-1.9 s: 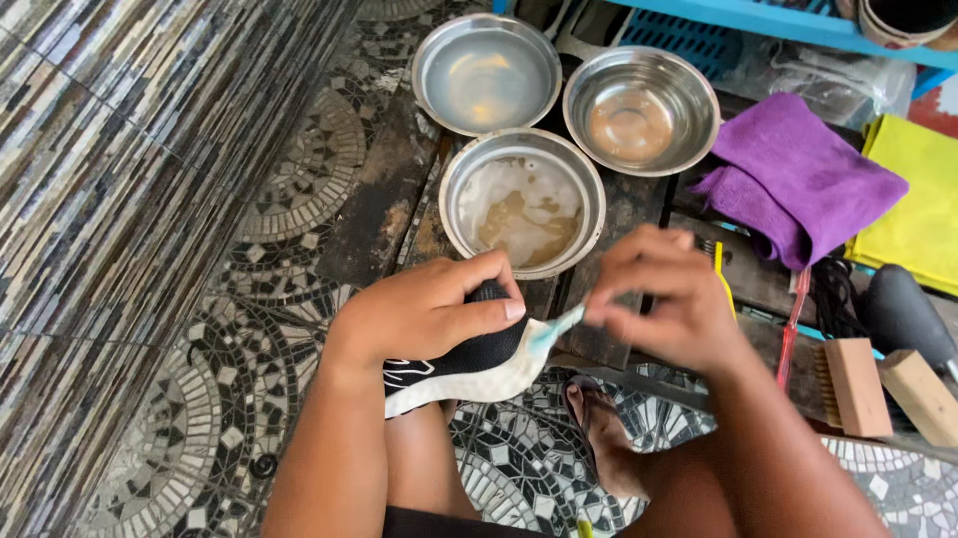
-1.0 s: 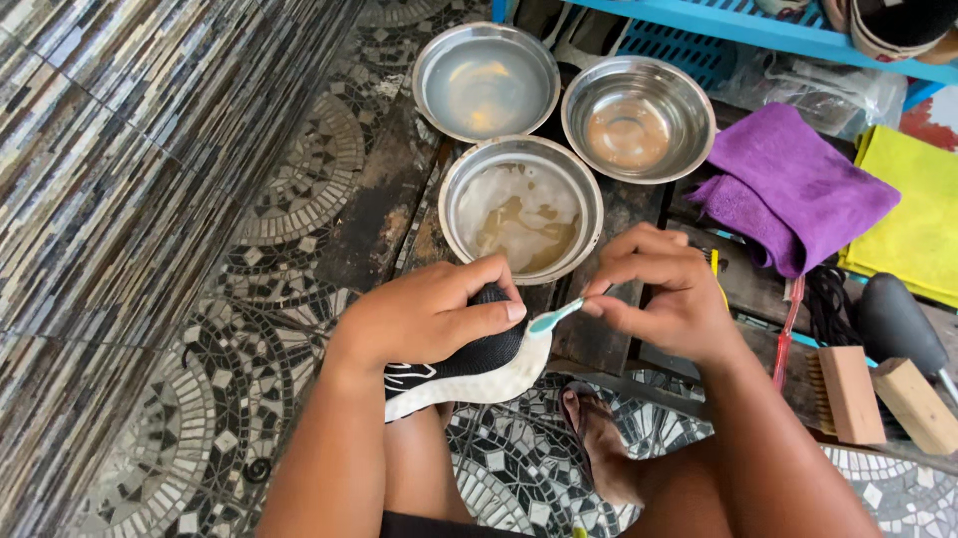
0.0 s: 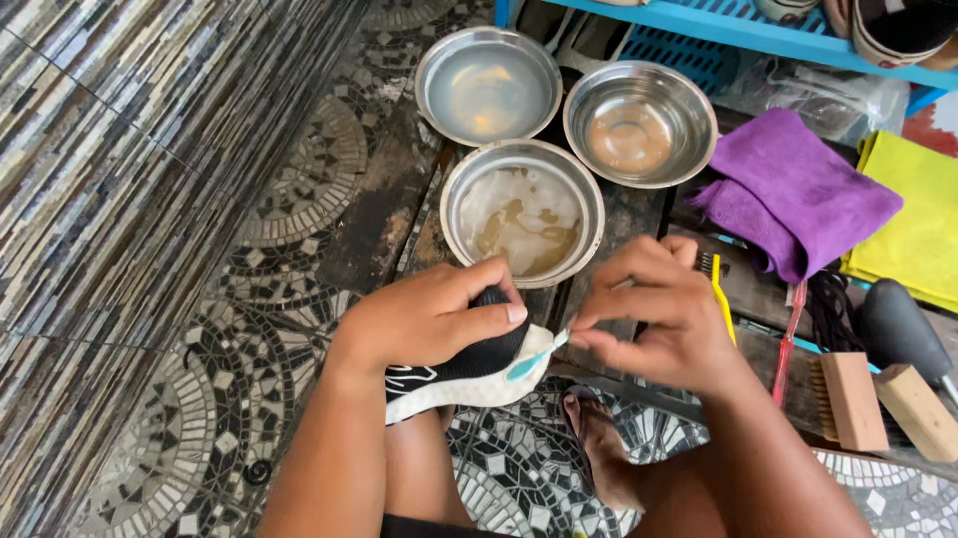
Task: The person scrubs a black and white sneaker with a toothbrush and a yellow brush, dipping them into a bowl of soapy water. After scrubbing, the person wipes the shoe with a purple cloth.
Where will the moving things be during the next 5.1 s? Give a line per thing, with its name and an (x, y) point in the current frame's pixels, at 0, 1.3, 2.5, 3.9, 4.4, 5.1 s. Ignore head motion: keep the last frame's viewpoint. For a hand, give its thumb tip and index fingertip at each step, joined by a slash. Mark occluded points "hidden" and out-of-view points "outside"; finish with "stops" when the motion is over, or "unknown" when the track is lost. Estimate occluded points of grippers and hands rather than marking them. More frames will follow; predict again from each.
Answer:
teal and white toothbrush: (563, 338) (591, 313) (586, 306) (592, 330) (573, 345) (603, 325)
right hand: (569, 341)/(576, 331) (596, 311)/(608, 299) (593, 313)/(595, 298) (598, 336)/(608, 331) (576, 349)/(588, 342) (614, 324)/(630, 310)

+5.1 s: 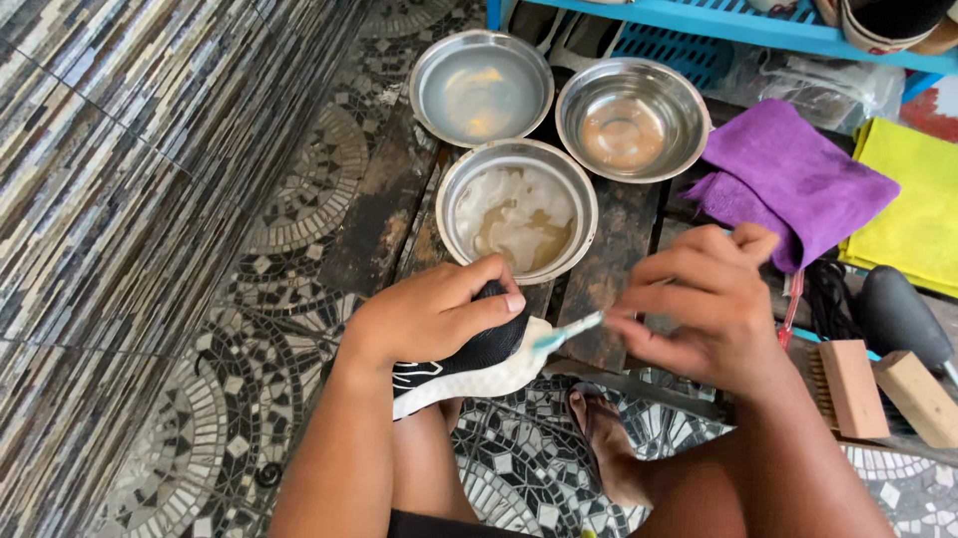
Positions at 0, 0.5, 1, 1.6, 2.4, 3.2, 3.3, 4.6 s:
teal and white toothbrush: (594, 320) (578, 349) (562, 350) (570, 336) (597, 311) (577, 331) (590, 309) (582, 308)
right hand: (605, 319)/(620, 304) (582, 355)/(593, 347) (572, 348)/(574, 353) (582, 334)/(583, 326) (606, 311)/(611, 300) (581, 331)/(584, 327) (597, 314)/(601, 307) (585, 315)/(589, 308)

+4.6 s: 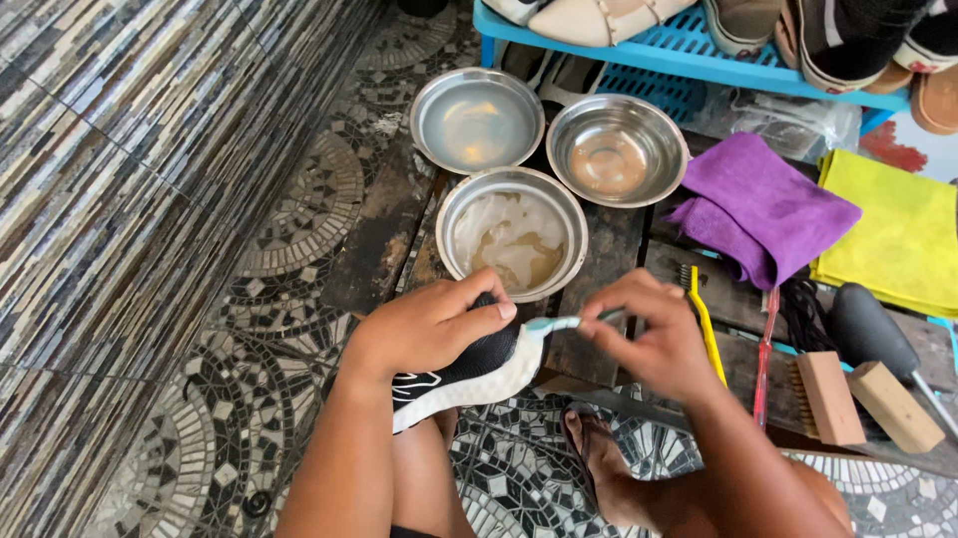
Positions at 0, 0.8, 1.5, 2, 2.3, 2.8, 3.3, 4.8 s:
teal and white toothbrush: (576, 321) (575, 319) (564, 334) (568, 321) (566, 325) (584, 324) (572, 355) (561, 357)
right hand: (580, 327)/(583, 321) (581, 325)/(582, 318) (570, 341)/(573, 336) (575, 326)/(579, 323) (571, 329)/(575, 327) (588, 329)/(593, 322) (576, 358)/(579, 357) (573, 361)/(567, 354)

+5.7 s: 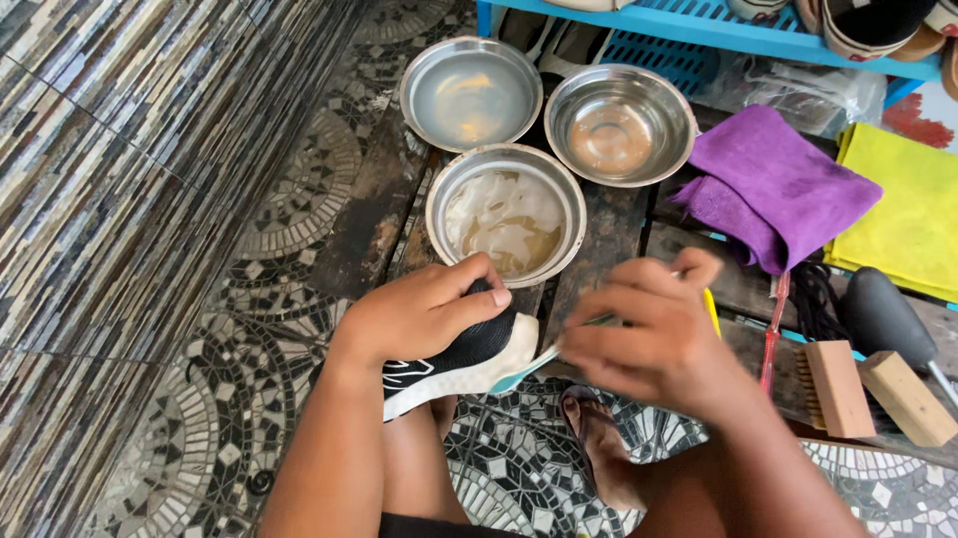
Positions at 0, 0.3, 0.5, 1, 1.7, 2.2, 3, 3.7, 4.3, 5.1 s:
teal and white toothbrush: (554, 351) (556, 353) (576, 323) (578, 307) (558, 309) (546, 317) (561, 332) (566, 312) (553, 328) (550, 334)
left hand: (499, 296)/(495, 303) (494, 297)/(488, 302) (495, 295)/(489, 301) (484, 295)/(487, 298) (486, 289)/(488, 299) (485, 290)/(486, 299) (483, 286)/(481, 295) (489, 291)/(487, 300) (487, 299)/(485, 299) (484, 285)/(482, 303)
right hand: (560, 351)/(564, 353) (572, 356)/(564, 352) (588, 322)/(600, 316) (583, 311)/(587, 305) (561, 313)/(567, 311) (546, 321)/(553, 316) (559, 339)/(566, 334) (572, 318)/(575, 315) (561, 331)/(563, 331) (553, 338)/(557, 334)

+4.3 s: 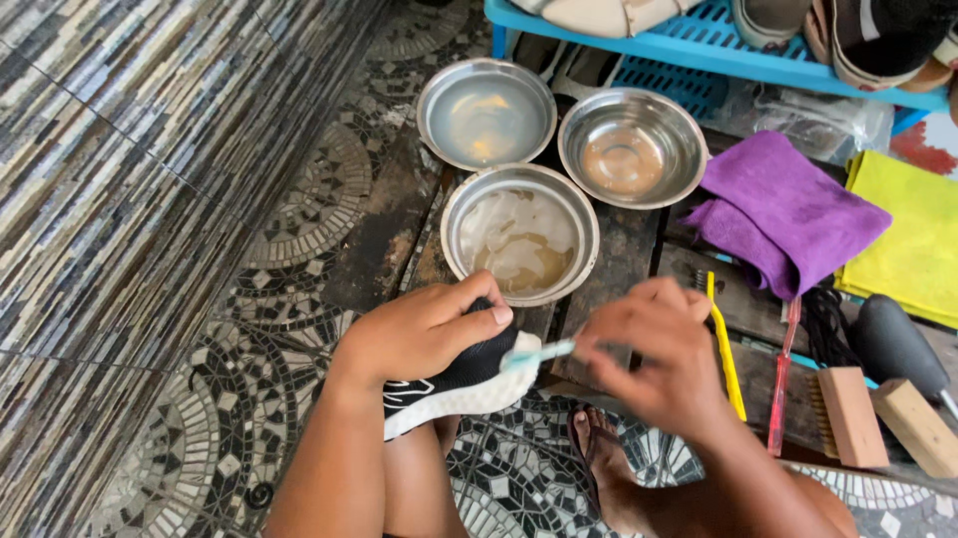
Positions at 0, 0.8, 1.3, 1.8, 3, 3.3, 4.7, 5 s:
teal and white toothbrush: (567, 347) (563, 352) (566, 339) (572, 347) (576, 352) (585, 329) (593, 348) (580, 352)
right hand: (576, 350)/(577, 350) (567, 356)/(571, 352) (572, 344)/(575, 341) (579, 350)/(584, 350) (586, 358)/(588, 351) (593, 336)/(596, 331) (603, 351)/(612, 352) (581, 352)/(598, 363)

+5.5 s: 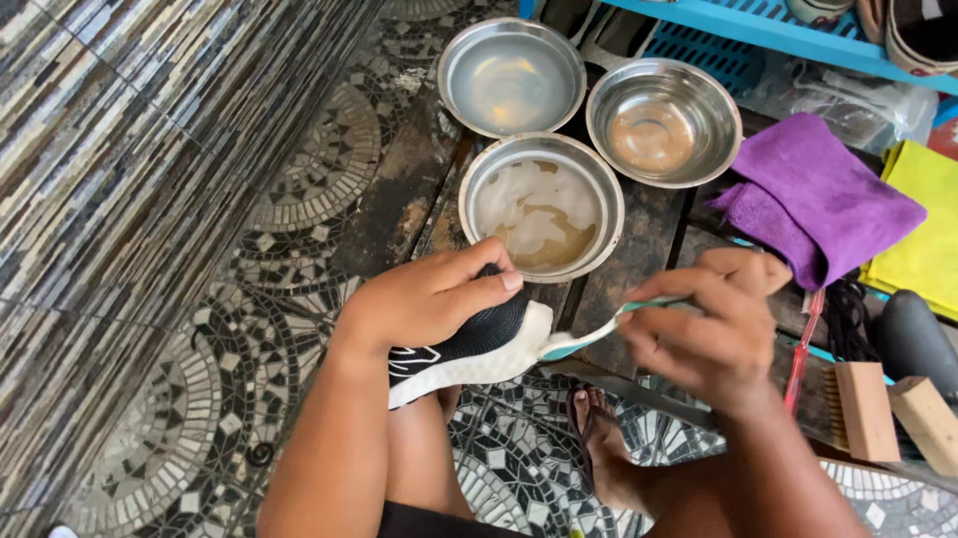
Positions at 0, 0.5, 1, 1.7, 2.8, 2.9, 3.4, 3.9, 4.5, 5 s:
teal and white toothbrush: (614, 323) (605, 342) (573, 356) (600, 323) (602, 304) (590, 308) (597, 302) (579, 325) (576, 330) (608, 294)
right hand: (620, 325)/(634, 322) (618, 355)/(627, 347) (591, 375)/(582, 363) (613, 323)/(615, 315) (610, 307)/(615, 295) (599, 317)/(603, 301) (609, 311)/(612, 296) (587, 329)/(589, 321) (577, 330)/(580, 328) (616, 301)/(617, 292)

